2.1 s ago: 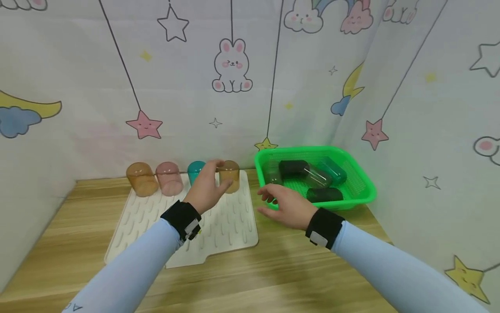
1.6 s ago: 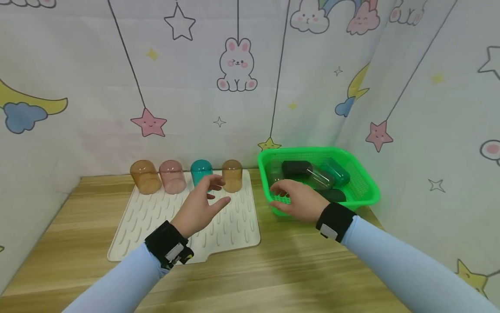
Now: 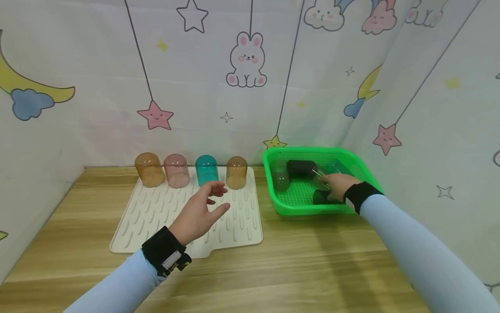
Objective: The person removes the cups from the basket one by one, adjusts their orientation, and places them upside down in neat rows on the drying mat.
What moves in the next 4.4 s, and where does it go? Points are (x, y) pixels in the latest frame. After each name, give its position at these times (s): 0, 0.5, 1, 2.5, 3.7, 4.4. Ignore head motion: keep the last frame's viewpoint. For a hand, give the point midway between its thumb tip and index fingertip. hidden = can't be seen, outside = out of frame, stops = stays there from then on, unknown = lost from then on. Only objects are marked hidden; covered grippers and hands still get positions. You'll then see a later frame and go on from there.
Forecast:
smoky gray translucent cup: (324, 197) (324, 195) (320, 194) (304, 176) (244, 196) (233, 200)
left hand: (224, 194) (224, 195) (220, 197) (224, 195) (236, 198) (233, 201)
right hand: (317, 189) (316, 194) (313, 197) (307, 180) (254, 199) (243, 200)

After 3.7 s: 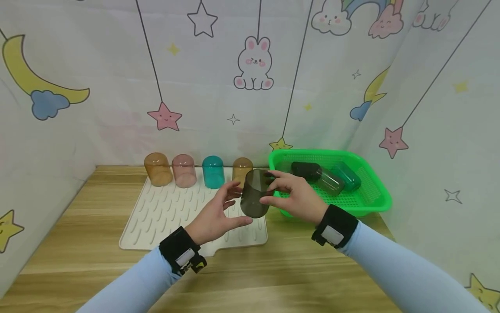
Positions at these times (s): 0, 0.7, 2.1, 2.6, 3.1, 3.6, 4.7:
smoky gray translucent cup: (256, 193) (246, 196) (249, 201) (249, 193) (249, 192) (249, 195) (251, 200)
left hand: (242, 198) (240, 201) (239, 201) (235, 194) (233, 189) (236, 192) (239, 190)
right hand: (261, 199) (250, 200) (251, 200) (256, 195) (255, 194) (248, 197) (247, 197)

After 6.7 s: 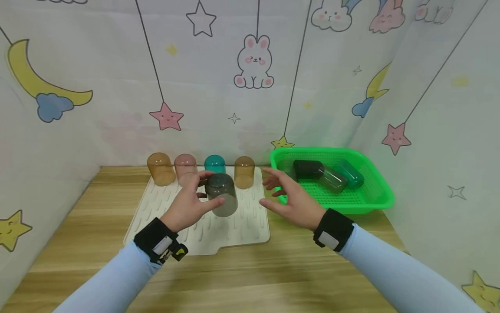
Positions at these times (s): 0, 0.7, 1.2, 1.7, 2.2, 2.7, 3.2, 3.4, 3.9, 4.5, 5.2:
smoky gray translucent cup: (222, 195) (177, 182) (159, 184) (154, 188) (152, 192) stops
left hand: (215, 186) (170, 174) (153, 175) (148, 180) (145, 184) (145, 185) (145, 184) (145, 181) (157, 168) (198, 179) (205, 186)
right hand: (257, 185) (257, 189) (257, 190) (257, 192) (256, 193) (256, 193) (257, 193) (257, 193) (262, 190) (281, 180) (312, 174)

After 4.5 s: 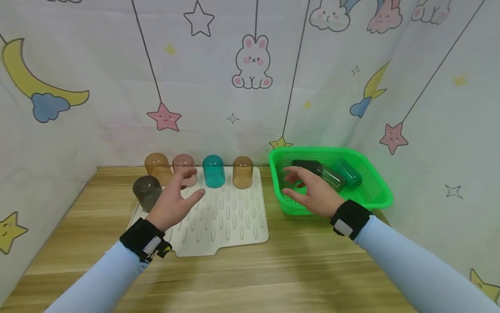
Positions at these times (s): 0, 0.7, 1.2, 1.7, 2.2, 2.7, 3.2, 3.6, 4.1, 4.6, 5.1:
left hand: (196, 180) (204, 186) (204, 188) (204, 190) (203, 191) (202, 191) (203, 192) (203, 191) (203, 191) (205, 192) (208, 192)
right hand: (279, 181) (311, 174) (322, 175) (327, 177) (326, 177) (325, 177) (326, 185) (328, 185) (328, 184) (331, 182) (326, 175)

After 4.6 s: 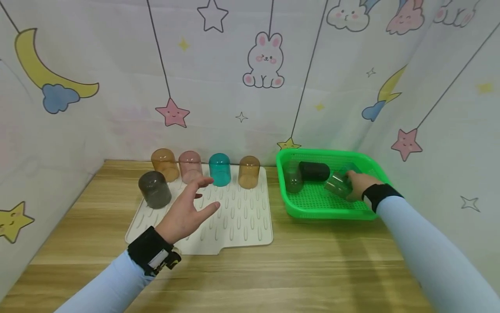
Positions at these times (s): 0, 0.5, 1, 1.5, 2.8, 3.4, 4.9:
clear pale pink cup: (340, 184) (336, 177) (324, 174) (304, 181) (256, 218) (257, 221) (253, 212)
left hand: (213, 192) (215, 192) (218, 192) (220, 194) (242, 211) (241, 218) (238, 211)
right hand: (339, 185) (335, 178) (322, 177) (302, 184) (258, 218) (258, 219) (257, 208)

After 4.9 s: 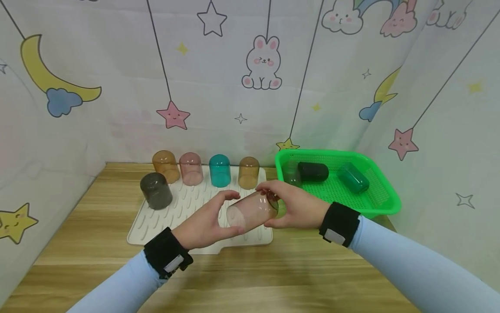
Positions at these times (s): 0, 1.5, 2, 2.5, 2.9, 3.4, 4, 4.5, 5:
clear pale pink cup: (252, 210) (250, 210) (251, 210) (250, 213) (252, 213) (250, 210) (223, 189) (201, 183) (191, 185)
left hand: (238, 210) (241, 211) (243, 209) (248, 202) (250, 205) (248, 203) (218, 180) (198, 174) (189, 176)
right hand: (256, 207) (248, 203) (249, 203) (248, 204) (249, 204) (250, 202) (258, 197) stops

